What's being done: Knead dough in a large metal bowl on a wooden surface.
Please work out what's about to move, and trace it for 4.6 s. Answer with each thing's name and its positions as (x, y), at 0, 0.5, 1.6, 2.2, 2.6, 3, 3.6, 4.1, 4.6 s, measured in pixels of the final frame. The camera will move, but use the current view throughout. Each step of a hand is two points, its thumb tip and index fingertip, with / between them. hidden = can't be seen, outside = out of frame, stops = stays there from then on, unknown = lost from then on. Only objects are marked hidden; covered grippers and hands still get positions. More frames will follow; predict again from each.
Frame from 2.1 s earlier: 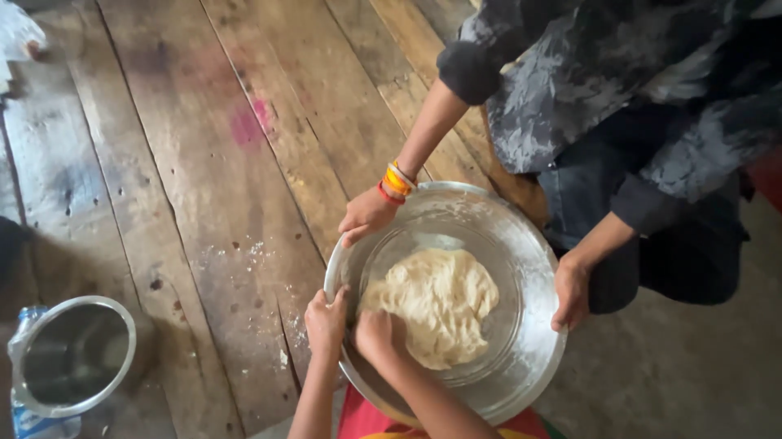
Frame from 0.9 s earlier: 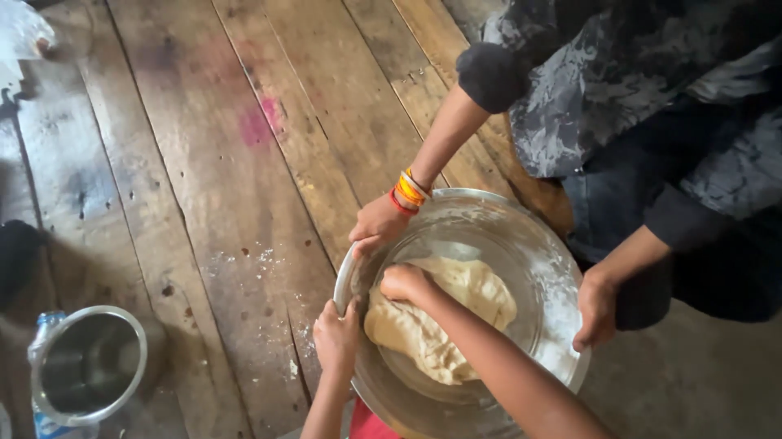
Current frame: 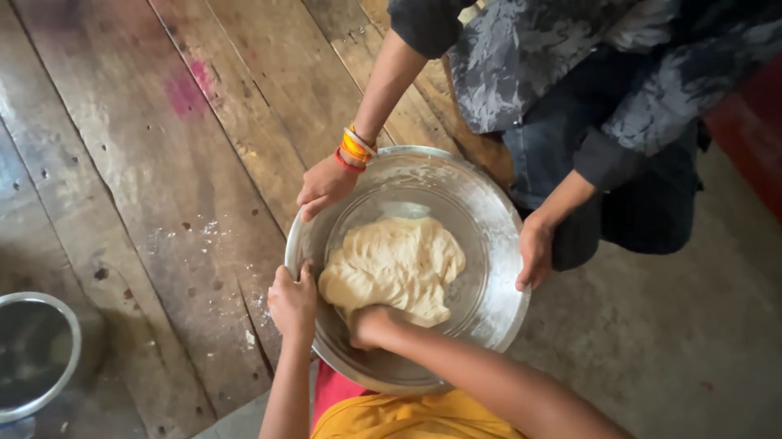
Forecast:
lump of pale dough: (393, 270) (389, 283) (376, 322) (369, 319) (367, 325) (407, 299) (421, 301) (402, 298) (465, 318)
right hand: (368, 335)/(372, 333) (433, 283)/(440, 270) (403, 349)/(401, 345) (393, 380)/(390, 355) (336, 319)/(320, 273) (416, 282)/(419, 250) (395, 314)/(397, 311) (375, 283)/(367, 277) (507, 354)/(483, 336)

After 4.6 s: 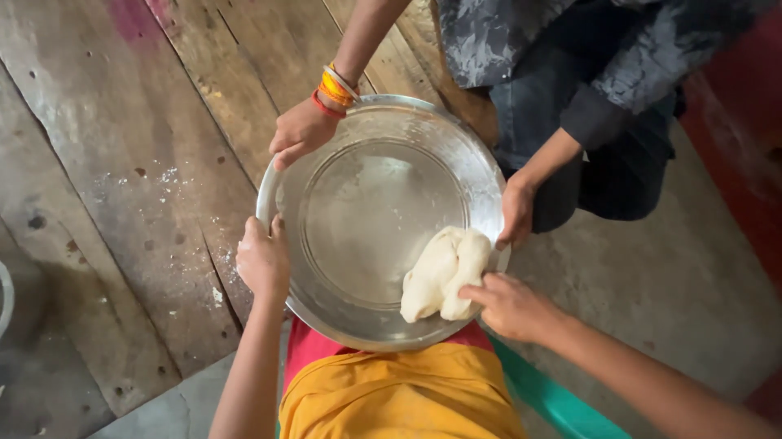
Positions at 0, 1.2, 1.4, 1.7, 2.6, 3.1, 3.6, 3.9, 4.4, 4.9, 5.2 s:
lump of pale dough: (445, 274) (416, 271) (420, 286) (387, 261) (377, 260) (374, 278) (442, 206) (431, 192) (388, 207) (430, 244) (410, 245)
right hand: (485, 308)/(462, 292) (461, 261)/(453, 264) (446, 305)/(443, 309) (367, 261)/(371, 268) (391, 234)/(391, 212) (372, 265)/(377, 234) (445, 201)/(466, 177) (412, 157)/(425, 146) (345, 245)/(340, 244) (437, 274)/(441, 250) (404, 252)/(403, 246)

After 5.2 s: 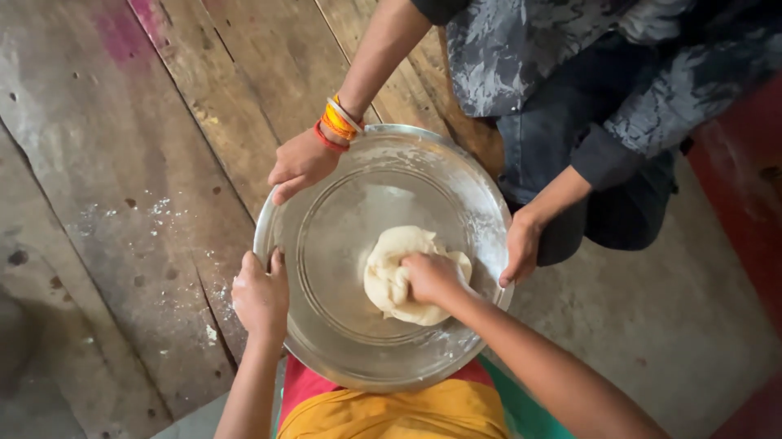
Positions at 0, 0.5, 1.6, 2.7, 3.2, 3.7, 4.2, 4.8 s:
lump of pale dough: (412, 276) (405, 280) (394, 280) (359, 326) (341, 270) (386, 294) (341, 284) (351, 292)
right hand: (406, 283)/(404, 277) (417, 314)/(402, 283) (389, 309)/(360, 301) (339, 384)/(344, 372) (309, 224)/(319, 226) (425, 320)/(424, 309) (300, 292)/(311, 290) (379, 316)/(368, 278)

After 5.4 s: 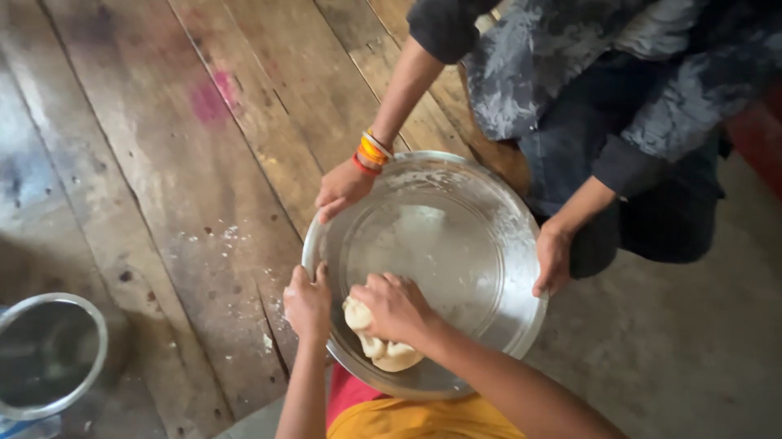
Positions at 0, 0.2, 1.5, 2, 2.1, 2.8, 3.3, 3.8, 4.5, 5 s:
lump of pale dough: (384, 329) (424, 350) (441, 343) (407, 309) (397, 306) (416, 302) (392, 263) (408, 293) (420, 305) (416, 258)
left hand: (323, 264)/(308, 278) (321, 264)/(306, 279) (323, 265)/(308, 280) (321, 262)/(307, 279) (321, 264)/(307, 281) (410, 296)/(391, 268) (389, 211)/(381, 226) (405, 260)/(397, 263) (463, 280)/(457, 277) (436, 205)/(427, 210)
right hand: (369, 321)/(358, 294) (438, 369)/(416, 345) (468, 365)/(451, 358) (398, 312)/(392, 308) (381, 294)/(376, 290) (432, 312)/(419, 279) (413, 217)/(416, 226) (424, 267)/(425, 260) (462, 293)/(465, 285) (451, 227)/(450, 226)

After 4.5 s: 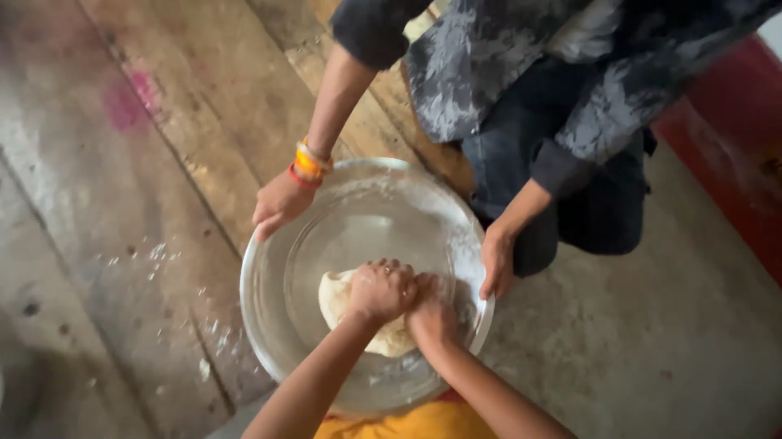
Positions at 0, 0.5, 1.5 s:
lump of pale dough: (371, 311) (367, 263) (356, 284)
left hand: (412, 284)/(406, 281) (384, 209)/(376, 214) (285, 307)/(238, 293)
right hand: (414, 295)/(417, 287) (402, 229)/(401, 229) (387, 245)/(395, 236)

